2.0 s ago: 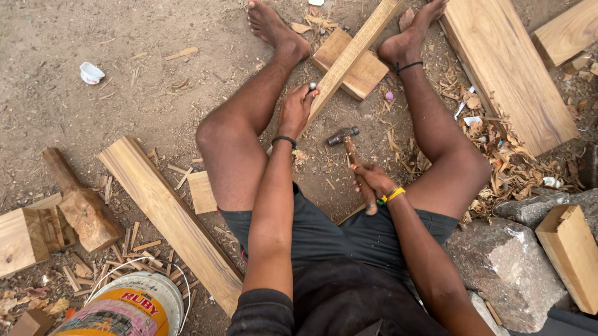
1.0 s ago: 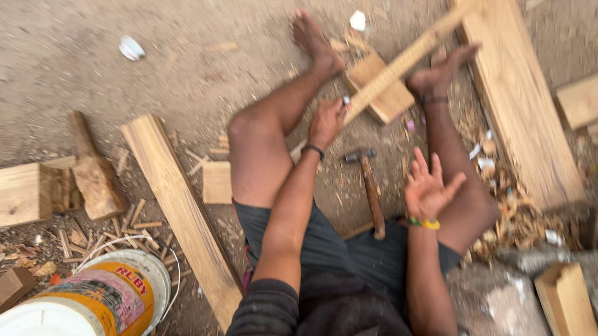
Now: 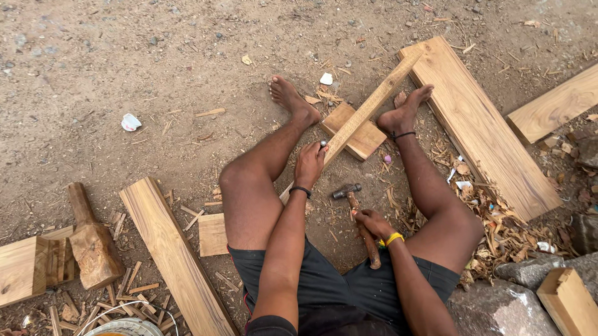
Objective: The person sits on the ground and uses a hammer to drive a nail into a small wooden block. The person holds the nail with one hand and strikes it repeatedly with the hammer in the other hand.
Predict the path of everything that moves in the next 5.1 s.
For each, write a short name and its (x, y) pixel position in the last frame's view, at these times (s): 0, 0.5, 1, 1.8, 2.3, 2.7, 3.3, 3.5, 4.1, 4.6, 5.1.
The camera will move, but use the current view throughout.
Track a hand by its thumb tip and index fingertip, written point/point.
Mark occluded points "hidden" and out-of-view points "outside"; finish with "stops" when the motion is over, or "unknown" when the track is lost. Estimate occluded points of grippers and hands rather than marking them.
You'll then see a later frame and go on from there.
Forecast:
ball-peen hammer with wooden handle: (359, 218) (364, 216) (414, 179) (405, 165) (471, 137) (363, 167) (493, 152) (477, 135) (380, 185) (360, 205) (362, 216)
slim metal chisel: (322, 146) (322, 143) (322, 142) (331, 146) (334, 148) (332, 152) (337, 146) (338, 144) (337, 140) (339, 131) (325, 152)
left hand: (325, 149)/(322, 148) (326, 145)/(325, 144) (325, 146)/(325, 144) (333, 149)/(333, 147) (334, 152)/(334, 149) (333, 153)/(336, 146) (337, 150)/(337, 147) (337, 150)/(337, 146) (339, 147)/(339, 145) (339, 138)/(338, 134) (327, 154)/(324, 155)
right hand: (353, 211)/(358, 213) (361, 218)/(361, 219) (397, 208)/(400, 195) (395, 208)/(403, 203) (432, 173)/(464, 162) (384, 202)/(394, 195) (457, 168)/(482, 161) (418, 178)/(459, 168) (386, 222)/(390, 221) (368, 224)/(368, 222) (367, 234)/(366, 235)

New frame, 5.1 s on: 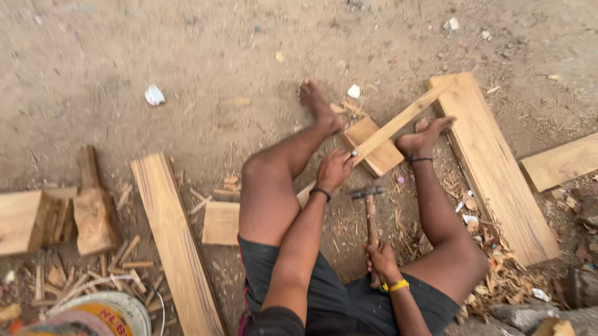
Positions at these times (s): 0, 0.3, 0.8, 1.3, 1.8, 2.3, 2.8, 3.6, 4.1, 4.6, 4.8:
ball-peen hammer with wooden handle: (372, 227) (377, 227) (401, 217) (510, 196) (403, 194) (565, 229) (390, 183) (496, 177) (449, 192) (494, 187) (402, 190)
slim metal chisel: (353, 155) (362, 156) (360, 149) (365, 154) (360, 159) (358, 153) (354, 156) (360, 155) (356, 158) (366, 156) (364, 161)
left hand: (355, 157)/(351, 157) (362, 160)/(357, 159) (362, 154)/(362, 152) (365, 158)/(364, 157) (360, 158)/(363, 155) (358, 157)/(358, 155) (358, 158)/(359, 154) (358, 160)/(360, 156) (356, 162)/(357, 161) (364, 161)/(365, 157) (363, 163)/(366, 159)
right hand: (368, 246)/(367, 246) (367, 243)/(367, 245) (387, 246)/(392, 246) (456, 213)/(479, 215) (406, 227)/(419, 223) (493, 227)/(519, 229) (396, 218)/(407, 216) (440, 205)/(468, 205) (419, 222)/(432, 222) (444, 207)/(476, 206) (401, 223)/(413, 220)

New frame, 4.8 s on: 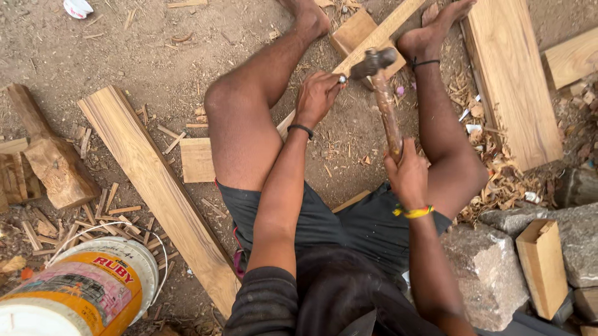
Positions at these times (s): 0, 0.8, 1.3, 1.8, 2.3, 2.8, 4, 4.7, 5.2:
ball-peen hammer with wooden handle: (388, 110) (537, 113) (386, 110) (535, 136) (390, 106) (537, 132) (351, 154) (348, 157) (352, 152)
slim metal chisel: (341, 80) (323, 75) (320, 74) (328, 74) (328, 72) (330, 75) (303, 73) (314, 69) (315, 68)
long narrow wooden strip: (358, 56) (358, 56) (358, 56) (358, 56) (358, 56) (358, 56) (352, 67) (356, 63) (347, 67)
left hand: (340, 83)/(343, 77) (324, 80)/(323, 74) (323, 79)/(325, 76) (327, 80)/(327, 75) (328, 77)/(328, 73) (330, 80)/(329, 77) (307, 80)/(308, 73) (314, 74)/(311, 68) (317, 72)/(314, 66)
right hand: (388, 149)/(402, 143) (447, 128)/(482, 121) (379, 152)/(392, 149) (472, 129)/(510, 116) (383, 152)/(395, 149) (470, 128)/(499, 119) (350, 173)/(355, 171) (346, 175)/(350, 175) (353, 173)/(354, 169)

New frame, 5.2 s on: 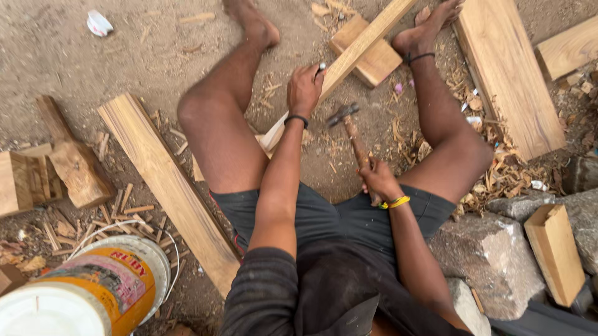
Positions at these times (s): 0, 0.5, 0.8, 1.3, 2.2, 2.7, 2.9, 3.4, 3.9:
ball-peen hammer with wooden handle: (359, 148) (425, 163) (399, 164) (433, 119) (429, 99) (400, 97) (395, 94) (499, 76) (380, 89)
slim metal chisel: (320, 68) (323, 67) (312, 68) (302, 69) (274, 59) (320, 72) (320, 72) (327, 72) (321, 69)
long narrow wooden strip: (349, 59) (351, 58) (337, 68) (334, 69) (330, 65) stops
left hand: (322, 71)/(319, 66) (326, 69)/(323, 68) (319, 68)/(314, 67) (309, 74)/(309, 69) (281, 60)/(284, 54) (323, 76)/(323, 69) (323, 77)/(323, 70) (327, 78)/(327, 72) (324, 74)/(326, 68)
right hand: (360, 168)/(361, 165) (413, 198)/(413, 185) (391, 207)/(392, 189) (415, 167)/(419, 155) (398, 127)/(407, 120) (378, 133)/(390, 133) (374, 135)/(386, 135) (435, 94)/(465, 84) (372, 126)/(384, 120)

